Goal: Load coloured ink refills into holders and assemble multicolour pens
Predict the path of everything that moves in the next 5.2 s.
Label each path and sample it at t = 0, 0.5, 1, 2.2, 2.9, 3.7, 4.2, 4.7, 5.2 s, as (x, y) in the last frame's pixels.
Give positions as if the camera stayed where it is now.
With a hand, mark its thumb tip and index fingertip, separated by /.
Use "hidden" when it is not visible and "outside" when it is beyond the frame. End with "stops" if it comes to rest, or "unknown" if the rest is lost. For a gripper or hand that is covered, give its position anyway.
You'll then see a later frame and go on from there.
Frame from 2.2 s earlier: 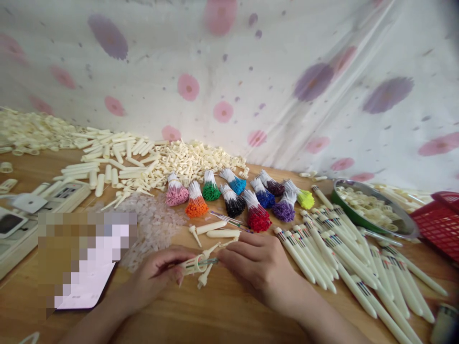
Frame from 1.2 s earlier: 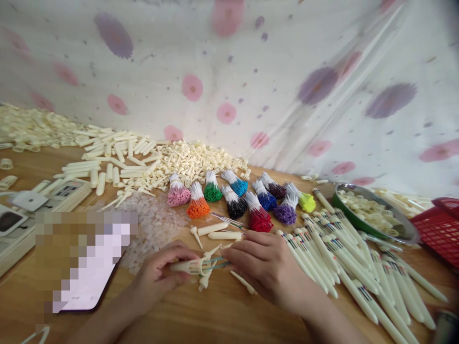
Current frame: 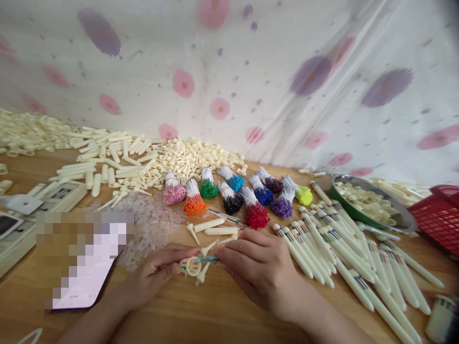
cream slotted pen barrel: (188, 266) (188, 265) (189, 266) (184, 262) (176, 244) (177, 233) (177, 235) (178, 239) (190, 250)
teal tweezers: (212, 259) (207, 261) (208, 260) (204, 259) (238, 234) (263, 259) stops
black ink refill: hidden hidden hidden hidden hidden hidden (237, 201) (227, 207) (218, 251)
left hand: (181, 266)/(197, 253) (183, 266)/(197, 254) (184, 267)/(199, 255) (188, 268)/(188, 256) (178, 248)/(178, 238) (177, 241)/(177, 230) (178, 243)/(178, 231) (179, 244)/(182, 233) (179, 254)/(191, 239)
right hand: (226, 258)/(214, 255) (223, 260)/(215, 261) (222, 261)/(215, 262) (225, 262)/(222, 270) (236, 234)/(235, 233) (233, 205)/(241, 208) (237, 200)/(239, 203) (237, 217)/(240, 227) (236, 255)/(247, 259)

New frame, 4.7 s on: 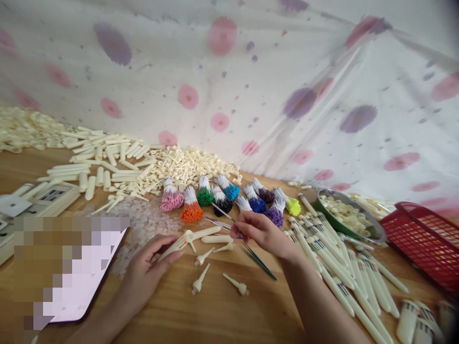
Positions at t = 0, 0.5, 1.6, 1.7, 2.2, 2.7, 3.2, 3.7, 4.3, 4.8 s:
cream slotted pen barrel: (176, 246) (189, 257) (192, 263) (193, 264) (192, 262) (190, 257) (188, 263) (186, 262) (186, 259) (191, 274)
teal tweezers: (259, 262) (259, 262) (259, 262) (259, 262) (259, 262) (259, 262) (259, 262) (259, 262) (256, 249) (252, 244)
black ink refill: (226, 215) (219, 258) (217, 263) (217, 263) (212, 261) (210, 252) (201, 262) (199, 262) hidden hidden
left hand: (178, 251)/(181, 240) (178, 261)/(190, 246) (182, 267)/(194, 252) (182, 267)/(195, 252) (182, 266)/(193, 252) (181, 263)/(190, 249) (184, 268)/(195, 255) (183, 267)/(195, 254) (181, 264)/(192, 251) (186, 273)/(197, 263)
right hand: (236, 225)/(238, 235) (236, 262)/(246, 265) (231, 263)/(242, 269) (230, 264)/(240, 270) (222, 261)/(232, 270) (216, 249)/(212, 256) (209, 265)/(199, 263) (206, 264)/(199, 265) (241, 248)/(240, 248) (258, 250)/(258, 253)

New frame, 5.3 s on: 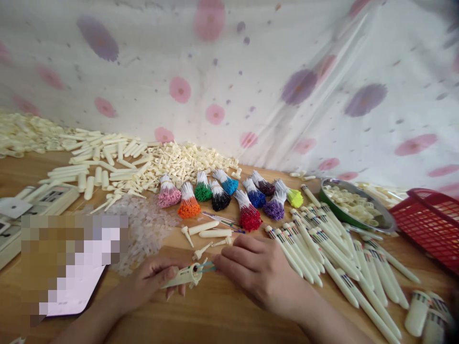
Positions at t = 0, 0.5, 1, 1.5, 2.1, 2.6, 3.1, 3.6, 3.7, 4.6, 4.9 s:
cream slotted pen barrel: (184, 277) (182, 277) (181, 278) (180, 279) (180, 266) (180, 265) (181, 264) (180, 257) (180, 257) (184, 228) (193, 229)
teal tweezers: (211, 267) (206, 264) (202, 262) (201, 264) (202, 260) (194, 260) (198, 259) (200, 238) (196, 243) (253, 241) (266, 251)
left hand: (179, 270)/(192, 285) (179, 269)/(189, 287) (178, 268)/(187, 289) (178, 267)/(186, 292) (181, 274)/(187, 258) (184, 272)/(187, 258) (184, 272)/(185, 259) (185, 263)/(181, 256) (186, 262)/(182, 256) (184, 236)/(182, 231) (196, 226)/(197, 225)
right hand: (226, 268)/(215, 263) (221, 267)/(215, 261) (216, 268)/(213, 263) (214, 269)/(214, 265) (221, 258)/(224, 273) (210, 270)/(206, 262) (221, 261)/(212, 254) (213, 246)/(210, 248) (207, 249)/(205, 252) (257, 238)/(261, 242) (234, 211)/(235, 206)

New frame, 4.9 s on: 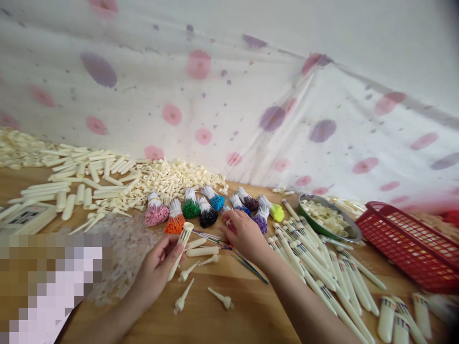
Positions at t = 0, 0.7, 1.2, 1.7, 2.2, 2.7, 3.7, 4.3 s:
cream slotted pen barrel: (181, 247) (178, 253) (179, 252) (182, 258) (185, 264) (186, 267) (189, 267) (190, 270)
light blue ink refill: hidden (218, 194) (223, 198) (221, 253) (215, 261) (215, 262) (212, 265) (208, 268)
left hand: (184, 243)/(185, 244) (180, 254)/(180, 255) (179, 257)/(181, 253) (177, 262)/(180, 254) (179, 265)/(183, 259) (180, 268)/(184, 262) (180, 267)/(185, 262) (185, 269)/(189, 265)
right hand: (222, 228)/(223, 222) (215, 198)/(217, 196) (218, 201)/(219, 202) (238, 252)/(251, 261) (232, 260)/(243, 267) (228, 260)/(239, 268) (220, 263)/(231, 269) (204, 259)/(216, 280)

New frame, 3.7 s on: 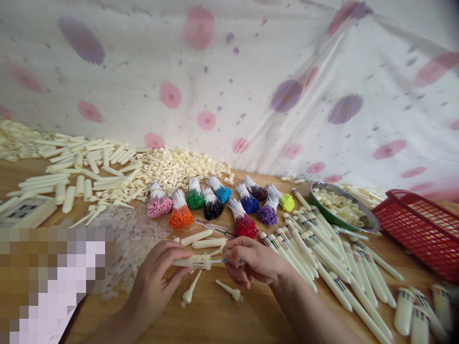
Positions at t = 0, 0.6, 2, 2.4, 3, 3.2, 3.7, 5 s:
cream slotted pen barrel: (194, 262) (196, 265) (189, 258) (181, 254) (182, 255) (183, 254) (196, 262) (198, 276)
teal tweezers: hidden hidden (245, 254) (211, 261) (207, 262) (209, 261) (219, 265) (219, 277)
light blue ink refill: (219, 261) (214, 264) (203, 262) (197, 257) (199, 256) (200, 255) hidden hidden
left hand: (185, 261)/(190, 257) (189, 264)/(194, 260) (176, 257)/(181, 258) (168, 253)/(173, 256) (170, 254)/(175, 256) (173, 255)/(179, 253) (185, 265)/(195, 253) (197, 279)/(205, 273)
right hand: (228, 259)/(239, 265) (210, 255)/(223, 276) (248, 258)/(248, 263) (211, 266)/(216, 274) (210, 267)/(216, 278) (213, 264)/(218, 275) (225, 263)/(229, 276) (227, 278)/(232, 291)

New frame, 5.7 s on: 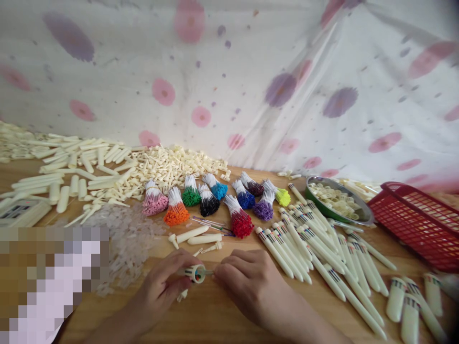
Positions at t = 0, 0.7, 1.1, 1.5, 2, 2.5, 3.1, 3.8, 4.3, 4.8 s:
cream slotted pen barrel: (192, 273) (181, 264) (178, 256) (175, 258) (172, 261) (168, 250) (171, 249) (176, 256) (178, 258) (182, 259)
teal tweezers: (210, 272) (225, 250) (249, 252) (254, 256) (263, 263) stops
red ink refill: hidden hidden hidden hidden hidden hidden hidden (240, 215) (240, 225) (215, 261)
bundle of red refills: (239, 219) (239, 219) (239, 219) (239, 219) (239, 219) (239, 219) (239, 219) (237, 224) (227, 214) (227, 214)
left hand: (192, 276)/(200, 270) (188, 265)/(182, 263) (186, 259)/(177, 256) (183, 262)/(172, 257) (182, 266)/(173, 261) (178, 251)/(170, 247) (181, 252)/(172, 249) (187, 258)/(177, 255) (184, 260)/(177, 257) (183, 263)/(188, 253)
right hand: (222, 273)/(225, 291) (227, 254)/(231, 258) (253, 255)/(256, 255) (219, 236)/(212, 232) (198, 272)/(177, 271) (199, 259)/(181, 248) (244, 214)/(248, 219) (239, 215)/(244, 223) (256, 234)/(260, 251) (235, 264)/(250, 272)

